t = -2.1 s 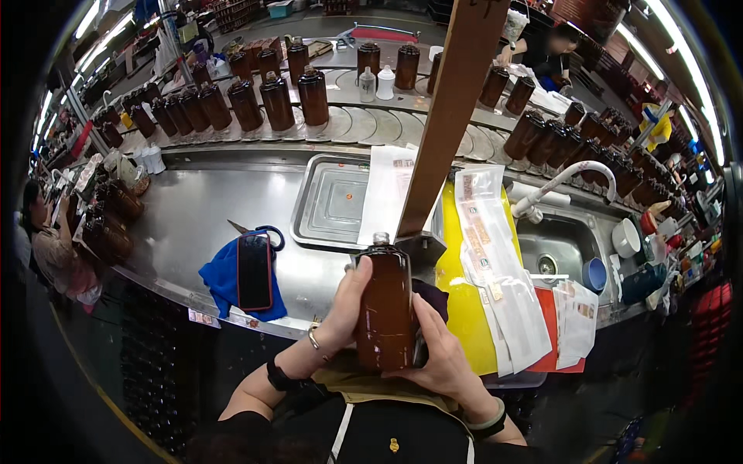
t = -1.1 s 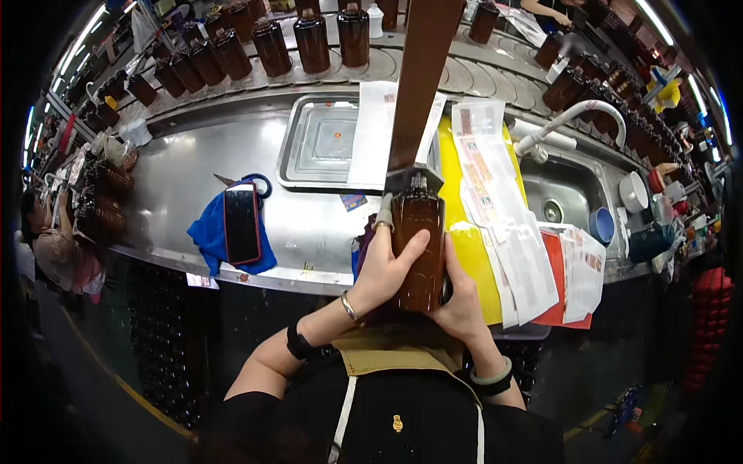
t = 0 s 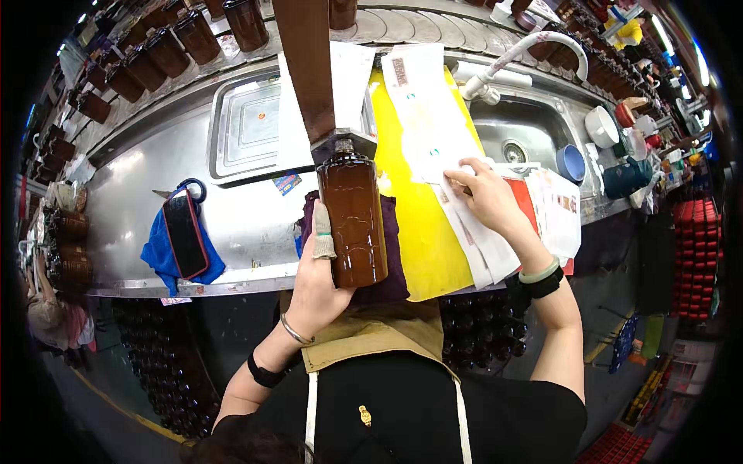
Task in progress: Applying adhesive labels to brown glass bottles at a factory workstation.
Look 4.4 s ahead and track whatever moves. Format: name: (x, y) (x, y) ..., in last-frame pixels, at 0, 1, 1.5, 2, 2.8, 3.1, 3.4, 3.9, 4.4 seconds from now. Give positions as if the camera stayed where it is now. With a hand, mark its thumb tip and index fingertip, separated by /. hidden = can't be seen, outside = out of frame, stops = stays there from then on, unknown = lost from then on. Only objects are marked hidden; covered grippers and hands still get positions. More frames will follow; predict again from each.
dark green scraper card: (464, 189) (461, 154) (457, 126) (432, 145) (398, 173) stops
clear label with small gold text: hidden hidden (412, 135) (364, 211) (360, 212) stops
left hand: (357, 273)/(342, 221) (349, 276)/(344, 221) (374, 271)/(328, 208) (343, 214)/(327, 183) (376, 262)/(319, 201) (371, 262)/(319, 202) (368, 258)/(319, 200) unknown
right hand: (460, 186)/(453, 173) (346, 89)/(341, 88) (421, 115)/(409, 103) (375, 278)/(351, 269) (348, 173)/(367, 151) stops

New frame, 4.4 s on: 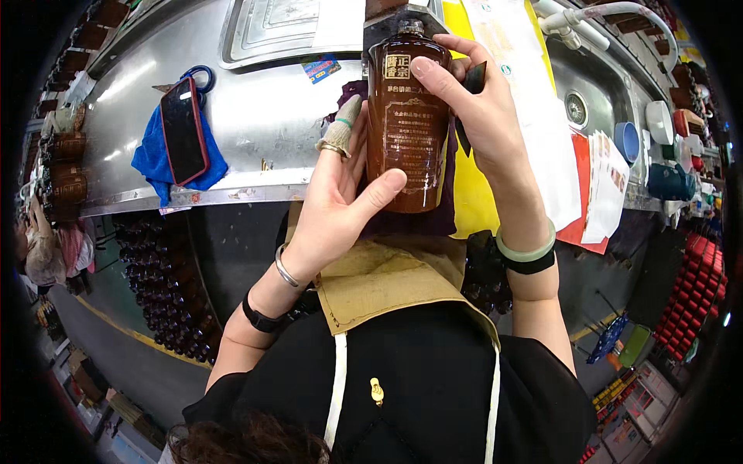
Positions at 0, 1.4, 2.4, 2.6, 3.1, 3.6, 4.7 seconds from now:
dark green scraper card: (472, 84) (474, 82) (474, 84) (475, 83) (473, 89) (395, 106) (397, 86)
clear label with small gold text: (411, 118) (412, 117) (411, 115) (411, 115) (412, 120) (410, 134) (416, 137)
right hand: (411, 69)/(432, 46) (411, 68)/(431, 40) (413, 68)/(431, 45) (416, 68)/(433, 47) (413, 82)/(429, 51) (422, 108)/(390, 83) (427, 124)/(414, 107)

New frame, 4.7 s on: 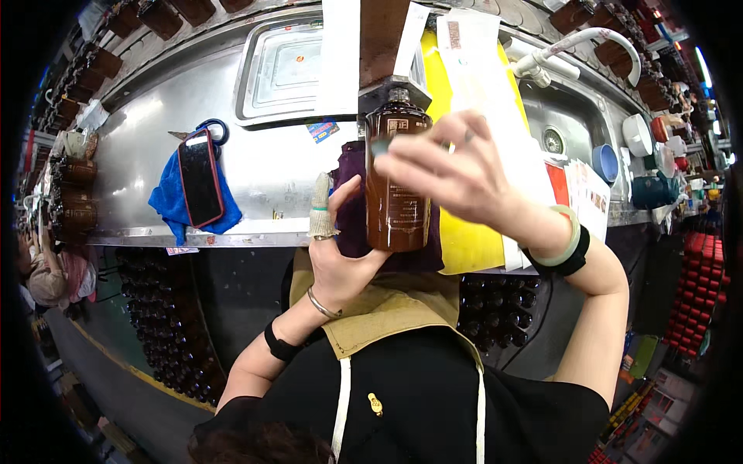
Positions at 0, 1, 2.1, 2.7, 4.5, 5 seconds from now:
dark green scraper card: (384, 147) (385, 216) (400, 204) (477, 167) (396, 292) (494, 210)
clear label with small gold text: (404, 188) (412, 153) (383, 168) (404, 173) (393, 173) hidden
left hand: (392, 237)/(355, 180) (389, 243)/(364, 193) (359, 239)/(356, 192) (394, 232)/(346, 162) (386, 239)/(360, 169) (383, 235)/(362, 175)
right hand: (410, 177)/(398, 165) (393, 219)/(383, 192) (407, 204)/(403, 183) (466, 173)/(481, 155) (412, 287)/(406, 280) (468, 209)/(481, 202)

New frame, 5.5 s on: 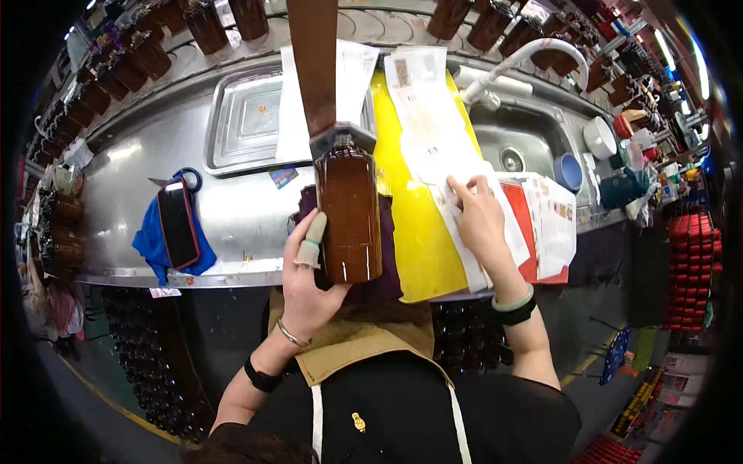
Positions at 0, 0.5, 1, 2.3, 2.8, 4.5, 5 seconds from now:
dark green scraper card: (460, 201) hidden hidden hidden (475, 209) hidden hidden
label with large gold characters and red emblem: (562, 211) (562, 211) (562, 211) (562, 211) (562, 211) (560, 203) (537, 173)
left hand: (348, 270)/(324, 215) (359, 269)/(328, 214) (360, 268)/(330, 213) (360, 271)/(329, 213) (353, 267)/(327, 207) (336, 267)/(319, 212) (328, 269)/(316, 216)
right hand: (468, 206)/(454, 184) (464, 220)/(458, 198) (465, 221)/(460, 199) (465, 219)/(461, 202) (466, 201)/(464, 191) (549, 188)/(553, 178) (529, 149)/(531, 146)

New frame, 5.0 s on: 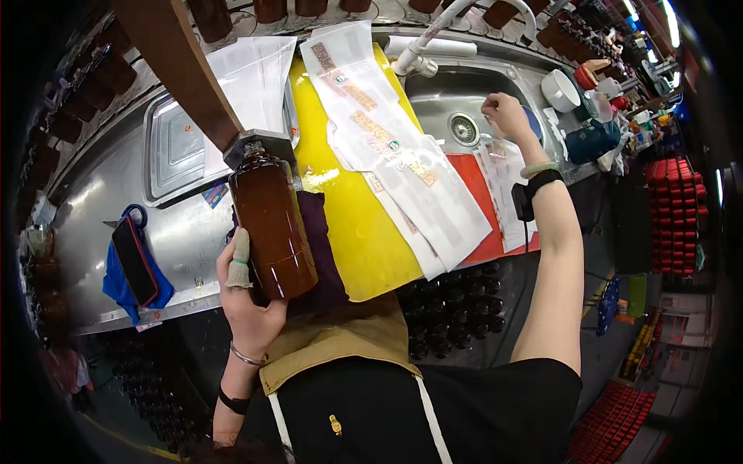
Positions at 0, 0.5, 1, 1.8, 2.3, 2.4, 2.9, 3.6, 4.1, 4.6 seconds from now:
dark green scraper card: hidden (458, 102) (342, 175) (318, 156) (314, 157) (315, 158) (333, 208) stops
label with large gold characters and red emblem: (495, 139) (430, 134) (252, 254) (269, 206) stops
left hand: (274, 280)/(246, 231) (288, 275)/(249, 223) (292, 281)/(250, 224) (288, 227)/(253, 186) (290, 240)/(257, 189) (291, 240)/(258, 190) (262, 213)/(251, 181) stops
right hand: (485, 114)/(487, 110) (434, 98)/(433, 92) (294, 195)/(284, 187) (267, 159)/(285, 144) (261, 170)/(284, 153) (262, 170)/(285, 153) (291, 202)/(306, 164) stops

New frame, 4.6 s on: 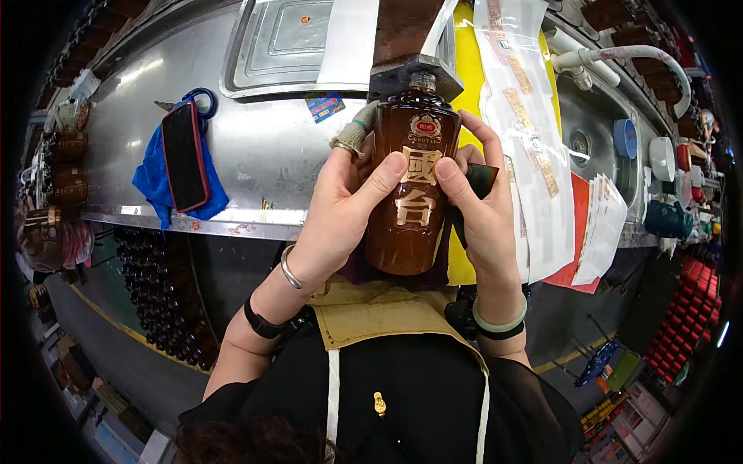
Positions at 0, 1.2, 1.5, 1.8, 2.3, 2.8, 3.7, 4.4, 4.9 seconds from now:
dark green scraper card: (479, 184) (481, 158) (438, 126) (429, 130) (435, 239) (471, 200) (470, 197) (471, 198) (484, 130)
left hand: (401, 158)/(383, 114) (425, 176)/(378, 106) (429, 177)/(380, 109) (429, 174)/(382, 109) (361, 142)/(370, 113) (393, 183)/(374, 124) (401, 192)/(377, 132) (403, 195)/(379, 133) (357, 169)/(375, 133)
right hand: (429, 163)/(454, 120) (481, 144)/(487, 102) (475, 129)/(446, 99) (470, 112)/(434, 86) (446, 264)/(428, 257) (423, 195)/(445, 147) (421, 196)/(444, 147) (422, 198)/(444, 147) (488, 153)/(494, 116)

